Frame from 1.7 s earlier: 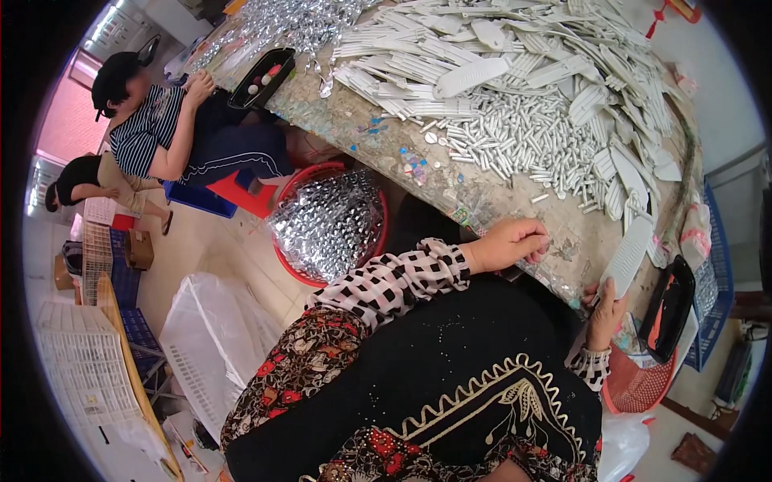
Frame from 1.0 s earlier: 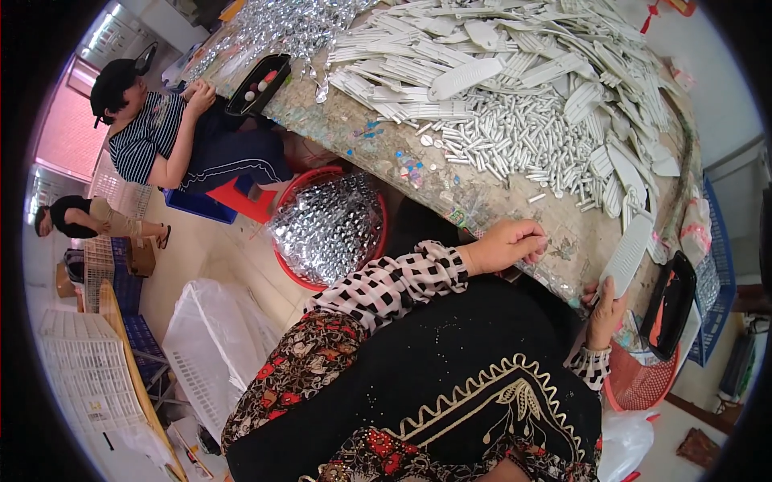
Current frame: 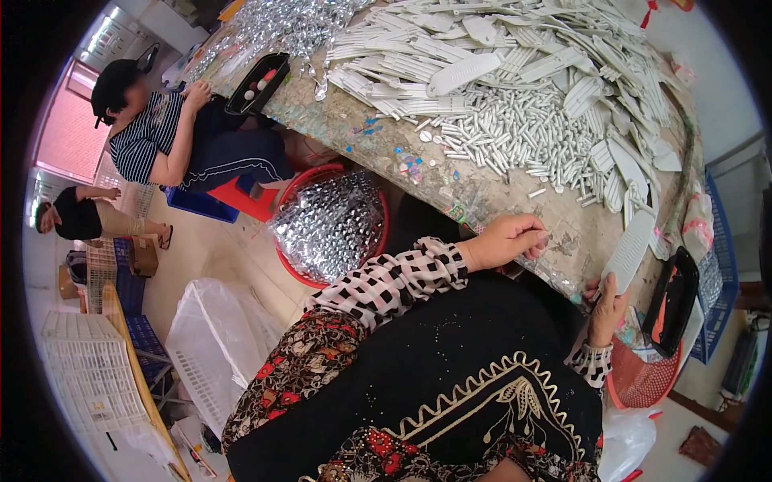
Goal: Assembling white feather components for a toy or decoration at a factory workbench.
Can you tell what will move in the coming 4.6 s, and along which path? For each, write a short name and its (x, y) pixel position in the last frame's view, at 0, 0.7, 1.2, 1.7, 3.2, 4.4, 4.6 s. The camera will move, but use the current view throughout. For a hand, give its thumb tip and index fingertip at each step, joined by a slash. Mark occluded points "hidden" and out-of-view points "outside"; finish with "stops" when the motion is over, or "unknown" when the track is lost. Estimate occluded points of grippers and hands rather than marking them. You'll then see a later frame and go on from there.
white plastic feather assembly: (628, 253) (641, 229) (648, 226) (652, 231) (654, 229) (644, 234) (645, 236)
left hand: (543, 234)/(543, 241) (605, 212)/(614, 244) (687, 264)/(666, 336) (665, 307)/(652, 356) (514, 217)/(519, 222) (508, 226)/(512, 236) (500, 223)/(506, 228)
right hand: (615, 272)/(607, 273) (627, 251)/(624, 249) (635, 249)/(631, 249) (638, 254)/(634, 251) (642, 252)/(639, 251) (631, 258)/(627, 256) (630, 261)/(626, 261)

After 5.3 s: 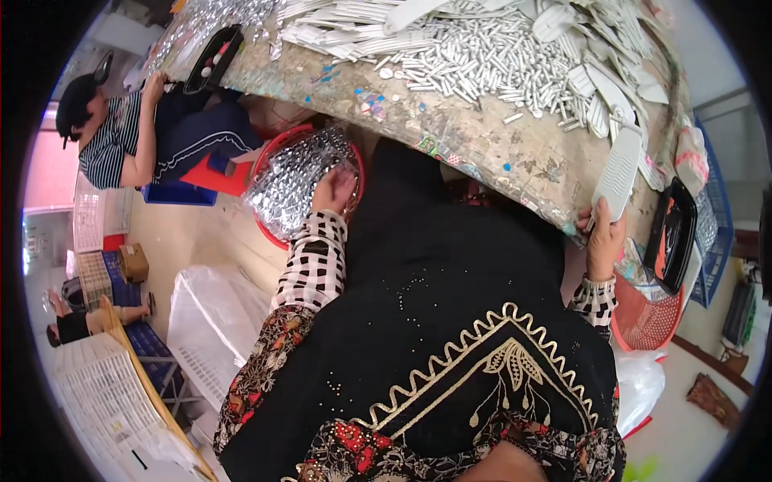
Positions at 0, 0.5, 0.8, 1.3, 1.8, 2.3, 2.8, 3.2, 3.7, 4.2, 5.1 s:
white plastic feather assembly: (619, 175) (593, 181) (584, 156) (611, 109) (644, 148) (662, 300) (655, 334) (687, 309) (724, 264) (712, 244) (719, 248)
black plastic food tray: (671, 235) (671, 235) (671, 235) (671, 235) (671, 235) (671, 235) (675, 213) (624, 184) (591, 155) (590, 158) (596, 160)
long watermelon slice: (669, 228) (669, 228) (669, 228) (669, 228) (669, 228) (669, 228) (676, 230) (630, 203) (598, 176) stops
short watermelon chunk: (672, 185) (672, 185) (672, 185) (672, 185) (672, 185) (672, 185) (675, 183) (631, 148) (589, 119) stops
left hand: (333, 174)/(341, 171) (340, 249)/(344, 250) (337, 136)/(343, 137) (371, 118)/(374, 117) (390, 143)/(390, 139) (671, 239)/(668, 230) (699, 237)/(697, 237) (678, 211)/(677, 209) (637, 176)/(640, 173) (631, 153)/(625, 150) (631, 143)/(624, 139)
right hand: (604, 198)/(598, 197) (579, 205)/(574, 206) (580, 188)/(575, 192) (601, 135)/(598, 142) (628, 173)/(626, 175) (645, 312)/(644, 309) (641, 339)/(639, 336) (675, 317)/(670, 314) (710, 275)/(712, 278) (705, 259)/(706, 266) (704, 261)/(705, 263)

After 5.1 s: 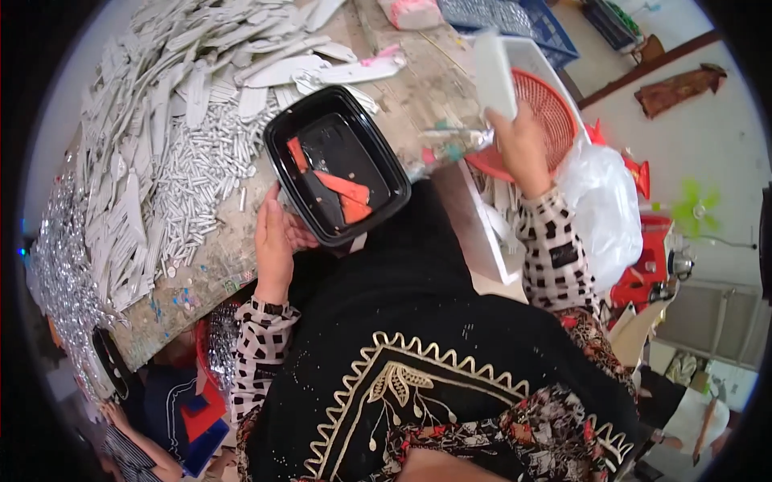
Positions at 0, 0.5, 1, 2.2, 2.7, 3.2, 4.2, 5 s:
white plastic feather assembly: (493, 76) (535, 113) hidden hidden hidden hidden hidden hidden
thin wooden skewer: hidden hidden hidden (491, 67) (476, 45) hidden hidden (346, 171)
long watermelon slice: (343, 187) (339, 187) (339, 189) (335, 199) (330, 200) (326, 201) (318, 204) (312, 218)
short watermelon chunk: (297, 154) (293, 156) (292, 157) (290, 169) (284, 167) (279, 168) (272, 171) (273, 189)
left hand: (270, 199)/(280, 181) (274, 200)/(282, 184) (273, 206)/(279, 188) (266, 224)/(271, 201) (247, 228)/(254, 205) (247, 228)/(248, 201) (250, 234)/(249, 205) (272, 236)/(276, 222)
right hand: (491, 115)/(500, 108) (537, 123)/(528, 125) (508, 90)/(512, 87) (475, 113)/(476, 92) (509, 63)/(503, 50) outside (495, 35)/(488, 38) (373, 135)/(367, 135)

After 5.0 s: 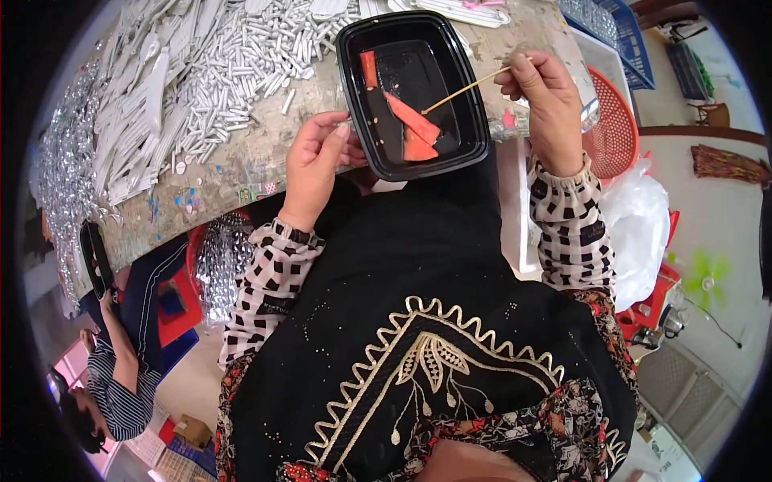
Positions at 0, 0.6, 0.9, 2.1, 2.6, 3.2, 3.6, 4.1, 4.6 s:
black plastic food tray: (413, 95) (411, 99) (411, 96) (411, 96) (411, 93) (417, 99) (426, 96) (441, 94) (447, 91)
thin wooden skewer: (473, 84) (447, 95) (442, 94) (475, 88) (477, 79) (474, 93) (474, 101) (502, 91) (501, 88)
long watermelon slice: (413, 118) (413, 118) (413, 121) (413, 100) (413, 82) (409, 102) (437, 104) (453, 94) (463, 88)
left hand: (341, 129)/(348, 114) (348, 134)/(359, 141) (351, 132)/(360, 140) (351, 132)/(358, 140) (348, 124)/(355, 128) (368, 119)/(362, 119) (381, 114)/(375, 114) (405, 111)/(398, 109) (419, 106)/(412, 104)
right hand: (525, 61)/(513, 58) (466, 78)/(462, 75) (455, 80)/(454, 76) (536, 76)/(524, 79) (539, 79)/(525, 79) (535, 91)/(520, 90) (505, 103)/(499, 95) (529, 95)/(522, 87) (536, 88)/(529, 81)

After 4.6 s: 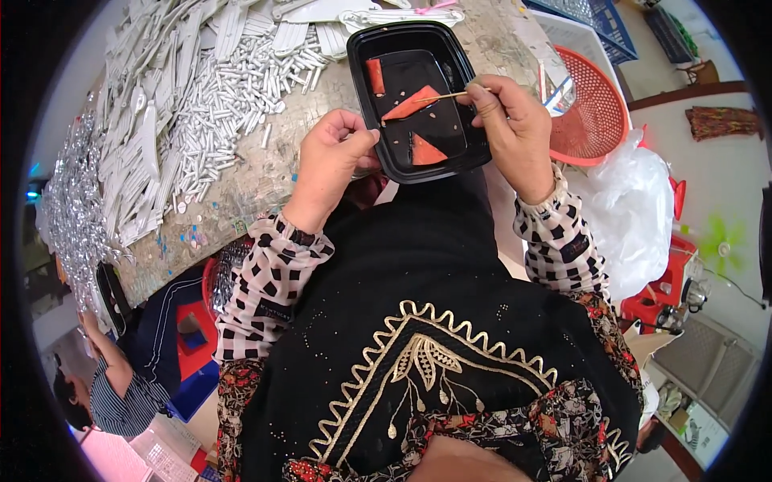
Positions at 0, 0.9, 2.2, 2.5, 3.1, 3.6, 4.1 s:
black plastic food tray: (420, 101) (499, 68) (523, 55) stops
thin wooden skewer: (444, 96) (564, 76) (614, 69) (650, 49) (726, 91) (704, 80) (715, 99)
long watermelon slice: (411, 104) (522, 50) (574, 40) (610, 27) (679, 70) (711, 111) (711, 117)
left hand: (374, 130)/(367, 128) (478, 74)/(469, 73) (436, 78)/(434, 71) (440, 65)/(438, 60) (454, 50)/(453, 44) stops
right hand: (479, 89)/(473, 83) (611, 108)/(601, 101) (654, 105)/(646, 96) (694, 84)/(685, 71) unknown

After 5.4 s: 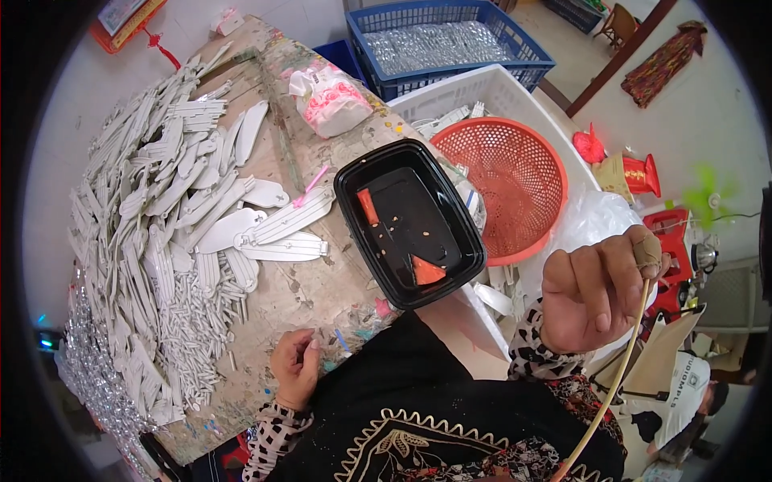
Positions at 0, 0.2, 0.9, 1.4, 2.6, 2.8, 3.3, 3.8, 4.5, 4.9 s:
thin wooden skewer: (613, 388) (615, 394) (596, 326) (451, 243) (393, 266) (393, 270) (377, 273) (384, 255) (391, 271) (391, 271)
short watermelon chunk: (367, 206) (367, 206) (367, 206) (367, 206) (391, 205) (389, 203) (391, 205) (390, 199) (379, 210) (380, 209)
left hand: (314, 343)/(311, 335) (314, 342)/(312, 335) (311, 348)/(309, 340) (313, 355)/(310, 346) (309, 369)/(305, 360) stops
right hand: (656, 266)/(653, 283) (657, 267)/(654, 287) (634, 239)/(623, 254) (525, 249)/(513, 237) (419, 266)/(423, 251) (419, 270)/(424, 256) (391, 271)/(398, 256) (404, 250)/(406, 238) (419, 265)/(417, 253) (416, 266)/(416, 253)

